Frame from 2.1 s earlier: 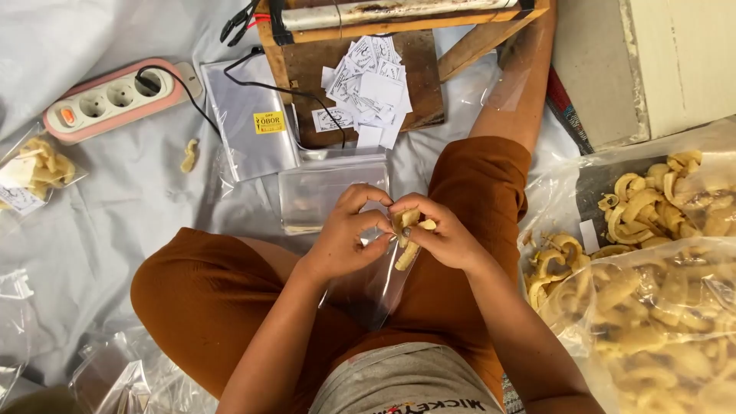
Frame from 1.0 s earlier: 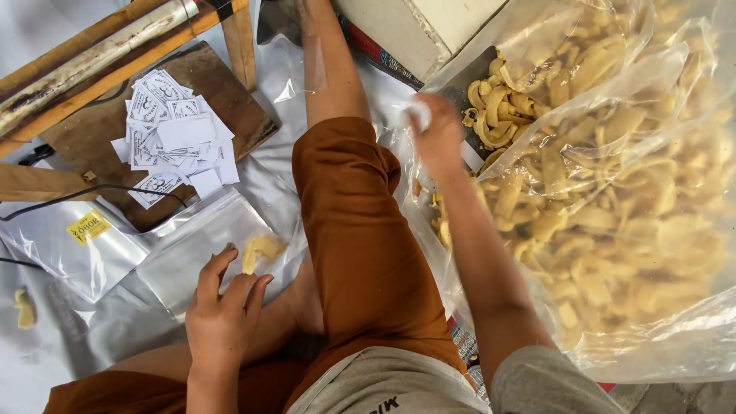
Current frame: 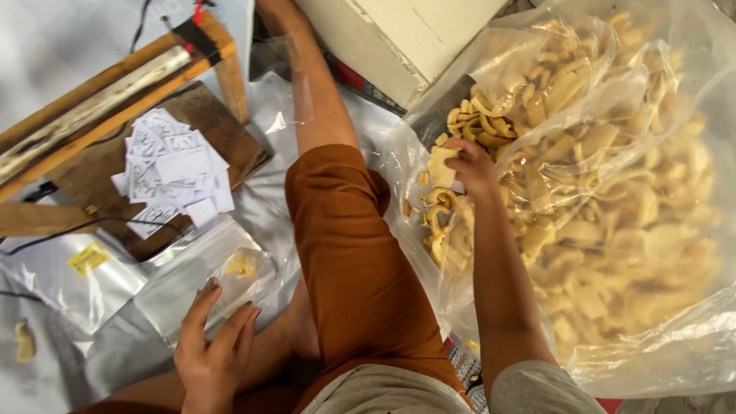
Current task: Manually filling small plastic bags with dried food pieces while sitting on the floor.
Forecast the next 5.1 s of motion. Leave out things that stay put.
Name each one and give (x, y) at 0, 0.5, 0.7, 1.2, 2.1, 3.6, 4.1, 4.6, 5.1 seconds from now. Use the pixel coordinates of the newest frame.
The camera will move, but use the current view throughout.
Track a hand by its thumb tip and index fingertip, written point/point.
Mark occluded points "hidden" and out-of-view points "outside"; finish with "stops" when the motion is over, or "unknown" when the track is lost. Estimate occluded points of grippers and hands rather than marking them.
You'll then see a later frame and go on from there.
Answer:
small clear plastic bag: (239, 276) (238, 286) (230, 295) (214, 302) (202, 298) (259, 310) (271, 318) (265, 332) (257, 322)
few small yellow cracker pieces: (240, 265) (232, 266) hidden hidden hidden (253, 347) (280, 348) (270, 370) (267, 358)
large curled yellow cracker pieces: (443, 164) (274, 220) (247, 234) (224, 273) (287, 189) (260, 287) (264, 296) (248, 311) (241, 309)
left hand: (254, 310)/(248, 308) (248, 305)/(249, 306) (244, 305)/(237, 307) (230, 301)/(231, 299) (219, 317)/(218, 318) (258, 317)/(255, 292) (285, 334)/(275, 282) (240, 361)/(259, 275) (251, 348)/(244, 268)
right hand: (448, 162)/(449, 141) (297, 237)/(297, 196) (270, 247)/(263, 205) (233, 285)/(230, 246) (288, 227)/(277, 211) (278, 280)/(257, 262) (264, 271)/(236, 264) (424, 193)/(423, 170) (437, 169)/(436, 165)

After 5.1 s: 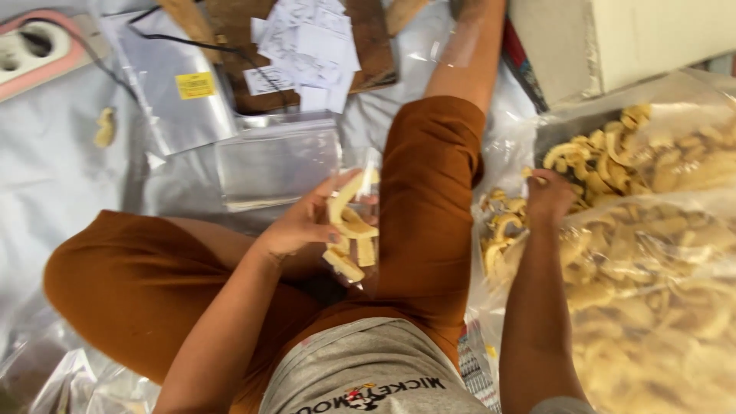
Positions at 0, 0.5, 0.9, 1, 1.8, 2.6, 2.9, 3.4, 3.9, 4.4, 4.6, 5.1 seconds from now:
small clear plastic bag: (353, 224) (351, 216) (342, 207) (331, 208) (326, 206) (336, 238) (335, 214) (269, 183) (315, 172) (315, 189) (305, 190) (318, 205)
white printed paper label: hidden hidden hidden hidden hidden hidden hidden hidden (342, 115) (302, 170) (290, 184) (300, 192)
curved yellow cracker piece: (534, 176) (351, 207) (338, 195) (331, 193) (332, 179) (327, 199) (321, 177) (248, 152) (314, 167) (316, 193) (304, 200) (317, 199)
left hand: (343, 243)/(360, 170) (352, 252)/(352, 172) (339, 230)/(340, 157) (337, 228)/(337, 155) (333, 219)/(333, 161) (340, 230)/(343, 166) (340, 218)/(325, 153) (251, 195)/(269, 149) (328, 202)/(308, 140) (333, 204)/(300, 144) (327, 201)/(301, 146) (339, 229)/(306, 149)
right hand: (530, 181)/(532, 177) (363, 193)/(353, 178) (364, 184)/(362, 187) (348, 224)/(346, 187) (347, 172)/(352, 183) (331, 171)/(330, 178) (323, 143)/(314, 142) (318, 111)/(323, 110) (338, 106)/(337, 102) (327, 143)/(314, 162) (305, 157)/(301, 172) (335, 176)/(324, 164)

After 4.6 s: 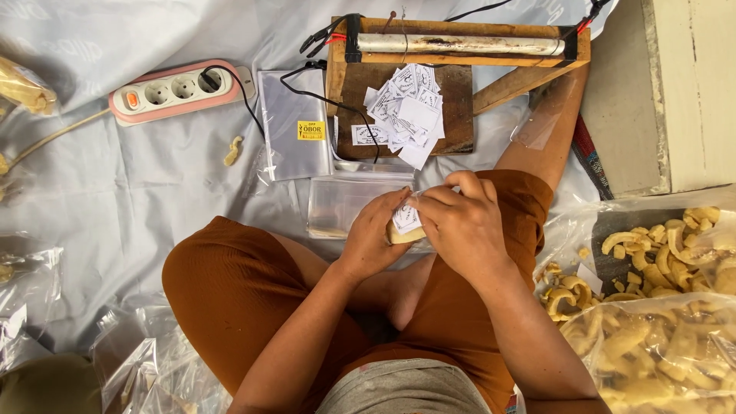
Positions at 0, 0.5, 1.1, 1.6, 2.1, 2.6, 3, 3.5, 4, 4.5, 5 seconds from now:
small clear plastic bag: (408, 225) (423, 239) (461, 248) (468, 269) (437, 229) (437, 166) (447, 137) (460, 109) (458, 105) (465, 114) (421, 182)
white printed paper label: (406, 217) (409, 226) (463, 235) (452, 205) (444, 180) (437, 161) (444, 120) (452, 73) (450, 70) hidden hidden
curved yellow cracker piece: (406, 233) (423, 234) hidden hidden hidden hidden hidden hidden hidden hidden hidden
left hand: (416, 238)/(408, 189) (433, 264)/(417, 192) (484, 284)/(481, 276) (429, 223)/(433, 233) (411, 201)/(430, 205) (407, 168)/(407, 169) (419, 99)/(415, 96) (420, 65)/(415, 70) (417, 63)/(409, 65) (435, 94)/(426, 101) (368, 139)/(371, 153)
right hand: (423, 198)/(417, 210) (447, 217)/(439, 206) (467, 272)/(482, 265) (525, 218)/(512, 232) (487, 194)/(478, 213) (467, 172)/(469, 172) (499, 98)/(496, 107) (511, 63)/(510, 75) (512, 58)/(508, 71) (504, 98)/(535, 76) (495, 189)/(487, 191)

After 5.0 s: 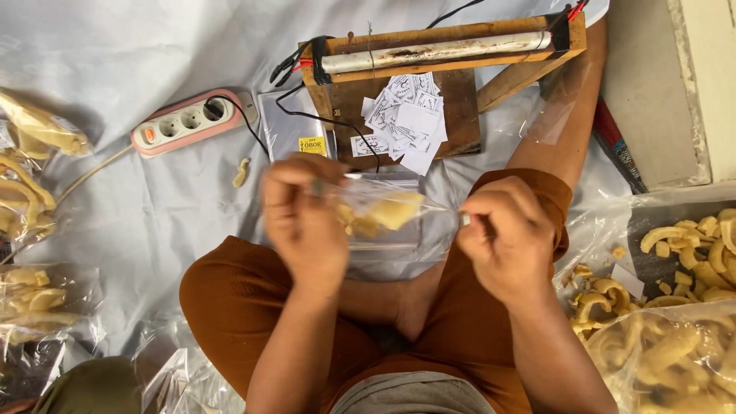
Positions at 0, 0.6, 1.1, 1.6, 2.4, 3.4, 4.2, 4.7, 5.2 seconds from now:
small clear plastic bag: (382, 212) (432, 242) (310, 233) hidden hidden hidden hidden hidden hidden
small clear plastic bag: hidden hidden hidden hidden (430, 243) (432, 253) (428, 257) stops
left hand: (311, 180)/(316, 192) (435, 261)/(412, 211) (300, 206)/(282, 214) (383, 223)/(373, 222) (418, 236)/(413, 234) (413, 249)/(413, 253) (400, 243)/(406, 245) (401, 244)/(402, 246) (401, 242)/(403, 240)
right hand: (472, 208)/(464, 211) (422, 278)/(438, 217) (401, 268)/(414, 200) (482, 217)/(515, 187) (441, 251)/(449, 202) (534, 270)/(562, 233) (592, 347)/(610, 364) (587, 317)/(613, 304) (580, 297)/(598, 292)

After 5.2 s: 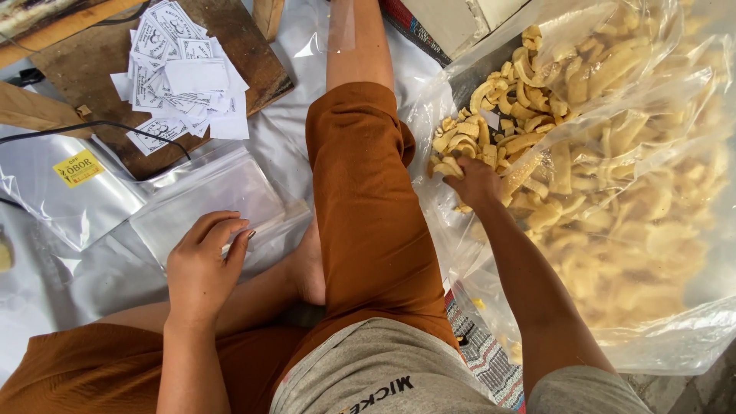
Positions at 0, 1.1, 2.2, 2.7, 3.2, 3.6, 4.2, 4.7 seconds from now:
small clear plastic bag: (276, 228) (272, 244) (286, 219) (284, 223) (278, 226) (261, 232) (299, 252) (294, 247)
short yellow cracker piece: (449, 168) (263, 228) (285, 213) (281, 215) hidden hidden hidden (311, 263)
curved yellow cracker piece: hidden hidden hidden (484, 87) (270, 202) (254, 219) (301, 247) (291, 237)
left hand: (245, 228)/(244, 226) (271, 242)/(270, 233) (286, 239)/(288, 240) (285, 239)/(290, 239) (279, 241)/(280, 242) (271, 241)/(273, 242) (309, 291)/(312, 247) (298, 282)/(293, 211)
right hand: (444, 181)/(455, 169) (275, 220)/(254, 210) (484, 139)/(489, 137) (511, 103)/(508, 96) (290, 194)/(280, 187) (270, 219)/(267, 220) (306, 255)/(281, 212) (466, 157)/(452, 131)

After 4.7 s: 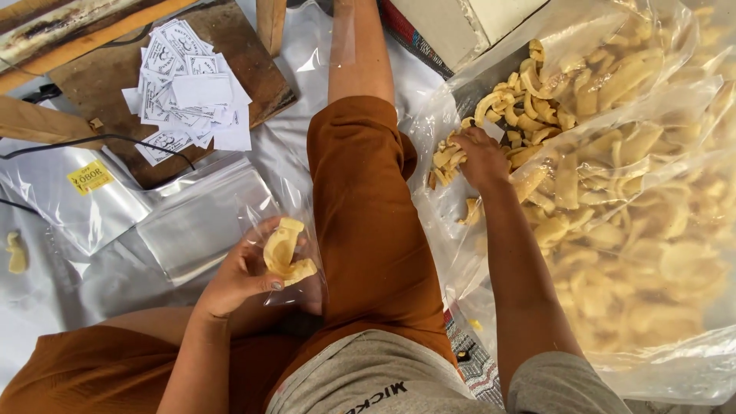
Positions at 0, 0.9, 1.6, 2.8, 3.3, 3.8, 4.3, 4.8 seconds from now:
small clear plastic bag: (283, 255) (276, 251) (275, 247) (276, 248) (272, 246) (281, 236) (274, 242) (258, 240)
short yellow cracker piece: (299, 271) (287, 264) (286, 261) (286, 261) (284, 261) hidden hidden hidden
curved yellow cracker piece: (281, 245) (270, 236) (270, 232) (271, 233) (268, 233) (275, 231) (270, 235) (253, 236)
handful of thin yellow cracker pieces: hidden hidden hidden (441, 161) (445, 157) (472, 122) (244, 228) (227, 254)
left hand: (285, 290)/(283, 219) (283, 275)/(271, 213) (283, 271)/(272, 213) (284, 272)/(273, 212) (283, 274)/(271, 212) (289, 273)/(268, 214) (286, 273)/(260, 221) (272, 268)/(237, 218)
right hand: (466, 166)/(452, 140) (490, 138)/(497, 130) (476, 146)/(464, 124) (430, 183)/(439, 135) (443, 172)/(445, 151) (461, 138)/(475, 112) (238, 249)/(212, 221) (238, 270)/(190, 247)

